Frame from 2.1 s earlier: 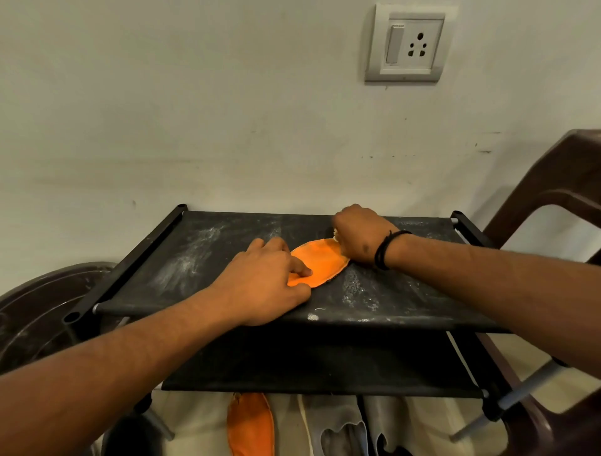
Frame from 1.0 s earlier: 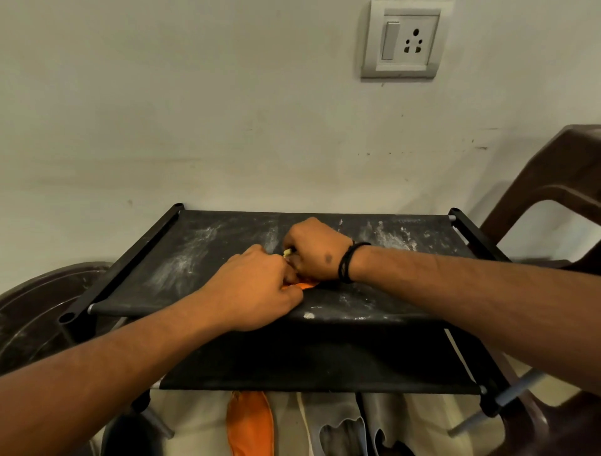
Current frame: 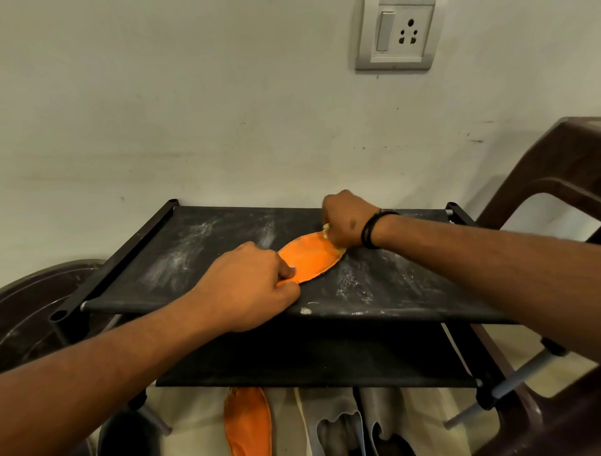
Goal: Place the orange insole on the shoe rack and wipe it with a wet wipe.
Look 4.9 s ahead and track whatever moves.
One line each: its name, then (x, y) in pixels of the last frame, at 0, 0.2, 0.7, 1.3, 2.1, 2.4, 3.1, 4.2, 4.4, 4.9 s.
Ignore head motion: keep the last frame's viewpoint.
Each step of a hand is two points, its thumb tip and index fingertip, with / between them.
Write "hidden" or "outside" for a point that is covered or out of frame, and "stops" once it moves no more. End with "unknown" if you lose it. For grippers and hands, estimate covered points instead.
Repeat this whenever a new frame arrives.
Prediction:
orange insole: (290, 263) (289, 263) (289, 263) (288, 264) (289, 263) (288, 263) (289, 261) (282, 271) (277, 273) (280, 268)
crumpled wet wipe: (326, 229) (334, 232) (305, 232) (310, 250) (312, 268) (322, 254) (324, 241) (310, 226) (277, 257) (309, 235)
left hand: (296, 274)/(301, 262) (295, 274)/(289, 279) (293, 274)/(299, 259) (294, 276)/(299, 261) (292, 274)/(298, 261) (292, 273)/(298, 258) (296, 269)/(283, 286) (278, 278)/(270, 253) (277, 280)/(271, 254) (275, 277)/(271, 258)
right hand: (335, 226)/(337, 224) (343, 230)/(345, 227) (314, 231)/(319, 234) (318, 248)/(320, 252) (316, 264)/(326, 271) (323, 256)/(332, 262) (325, 240)/(333, 245) (317, 224)/(326, 227) (281, 261)/(288, 267) (305, 242)/(315, 249)

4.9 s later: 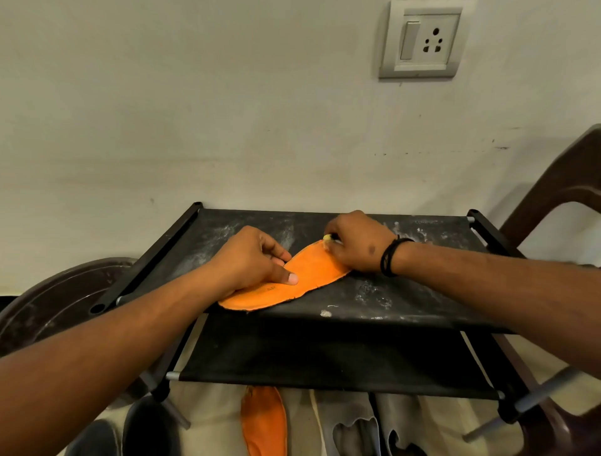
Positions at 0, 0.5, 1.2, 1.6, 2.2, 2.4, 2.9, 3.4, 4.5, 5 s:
orange insole: (300, 272) (298, 272) (298, 272) (300, 272) (301, 272) (302, 270) (300, 272) (292, 278) (165, 449) outside
crumpled wet wipe: (328, 240) (315, 268) (319, 262) (312, 256) (333, 236) (325, 241) (332, 237) (314, 239) (148, 425) (215, 446)
left hand: (295, 280)/(290, 262) (294, 280)/(291, 262) (296, 279)/(292, 261) (295, 278)/(291, 260) (296, 277)/(292, 260) (296, 278)/(291, 261) (300, 273)/(288, 260) (301, 246)/(287, 251) outside outside
right hand: (324, 247)/(333, 254) (316, 272)/(329, 279) (326, 260)/(336, 264) (321, 254)/(328, 256) (336, 236)/(344, 241) (324, 244)/(331, 249) (329, 236)/(335, 240) (307, 235)/(312, 233) (138, 438)/(154, 419) (204, 450)/(213, 446)

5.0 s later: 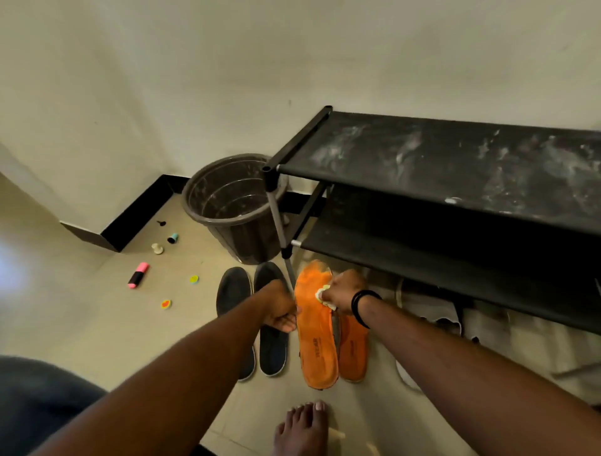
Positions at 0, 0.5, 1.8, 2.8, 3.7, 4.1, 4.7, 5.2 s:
orange insole: (316, 324) (316, 315) (319, 292) stops
orange insole: (353, 340) (353, 340) (353, 333) (447, 105) (432, 187) (437, 183) (444, 179) (451, 176)
crumpled wet wipe: (325, 295) (326, 293) (359, 316) (527, 98) (528, 139) (507, 155) (496, 156) (487, 157)
left hand: (298, 306)/(297, 314) (303, 296)/(299, 295) (338, 301)/(331, 307) (367, 97)/(357, 109) (495, 168)/(468, 155) (483, 176)/(469, 149) (479, 181)/(464, 156) (473, 183)/(451, 169)
right hand: (317, 295)/(323, 294) (323, 292)/(325, 294) (355, 311)/(354, 309) (514, 97)/(514, 97) (531, 136)/(523, 136) (508, 153)/(507, 155) (497, 159)/(496, 160) (484, 160)/(491, 166)

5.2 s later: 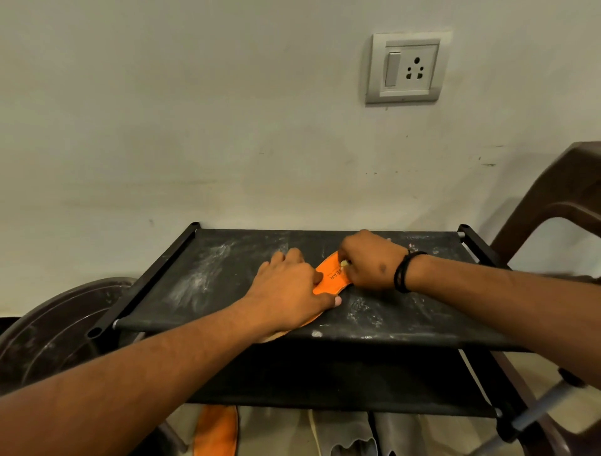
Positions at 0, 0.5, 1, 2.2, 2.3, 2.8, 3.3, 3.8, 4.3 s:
crumpled wet wipe: (345, 265) (348, 263) (336, 271) (354, 249) (341, 267) (353, 262) (353, 241) (351, 249) (340, 249)
left hand: (339, 297)/(319, 278) (333, 300)/(317, 285) (332, 299)/(316, 288) (335, 296)/(306, 298) (334, 297)/(308, 296) (334, 297)/(309, 295) (335, 296)/(311, 293) (335, 297)/(304, 304) (336, 299)/(310, 292)
right hand: (344, 268)/(350, 273) (345, 264)/(354, 274) (338, 275)/(343, 282) (355, 251)/(363, 259) (346, 266)/(355, 275) (353, 264)/(359, 275) (354, 237)/(356, 242) (350, 249)/(354, 258) (342, 248)/(342, 252)

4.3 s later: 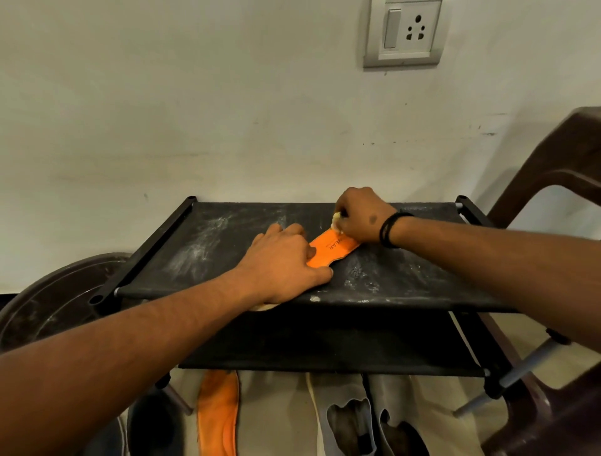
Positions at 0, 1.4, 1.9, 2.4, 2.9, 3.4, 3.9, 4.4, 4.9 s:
orange insole: (317, 254) (314, 256) (306, 267) (308, 264) (311, 261) (316, 270) (293, 245) (302, 176) (315, 237)
crumpled wet wipe: (336, 221) (328, 258) (317, 262) (320, 253) (333, 221) (355, 231) (344, 205) (337, 168) (355, 205)
left hand: (332, 268)/(307, 263) (331, 268)/(296, 269) (303, 275)/(309, 264) (302, 274)/(311, 252) (304, 274)/(307, 250) (346, 248)/(332, 230) (323, 192)/(311, 197) (268, 164)/(265, 163) (287, 252)/(279, 245)
right hand: (338, 220)/(339, 224) (329, 264)/(328, 271) (322, 264)/(324, 271) (323, 254)/(325, 261) (335, 223)/(337, 228) (354, 233)/(354, 235) (336, 200)/(337, 204) (331, 163)/(331, 168) (356, 206)/(345, 202)

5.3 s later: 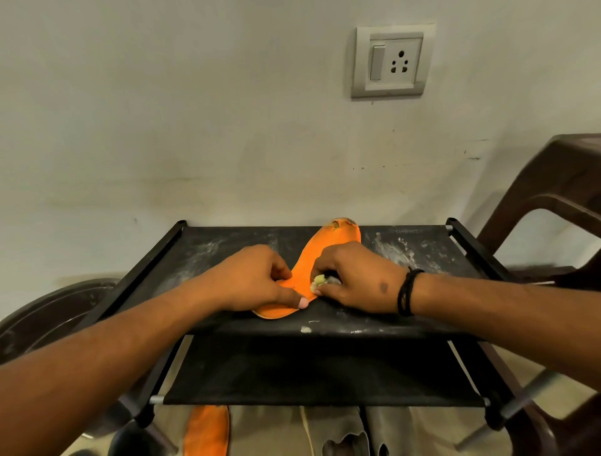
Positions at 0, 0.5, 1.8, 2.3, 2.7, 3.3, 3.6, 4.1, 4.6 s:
crumpled wet wipe: (322, 281) (327, 287) (316, 270) (326, 265) (333, 261) hidden hidden hidden hidden
left hand: (310, 303)/(290, 285) (311, 300)/(282, 287) (310, 298)/(278, 301) (310, 296)/(281, 293) (311, 298)/(282, 290) (311, 299)/(277, 302) (311, 298)/(282, 297) (310, 298)/(284, 299) (311, 298)/(275, 306)
right hand: (317, 285)/(319, 288) (321, 294)/(327, 297) (323, 280)/(320, 282) (330, 275)/(325, 280) (334, 261)/(326, 258) (321, 292)/(316, 298) (333, 265)/(325, 268) (322, 276)/(309, 279) (319, 288)/(314, 293)

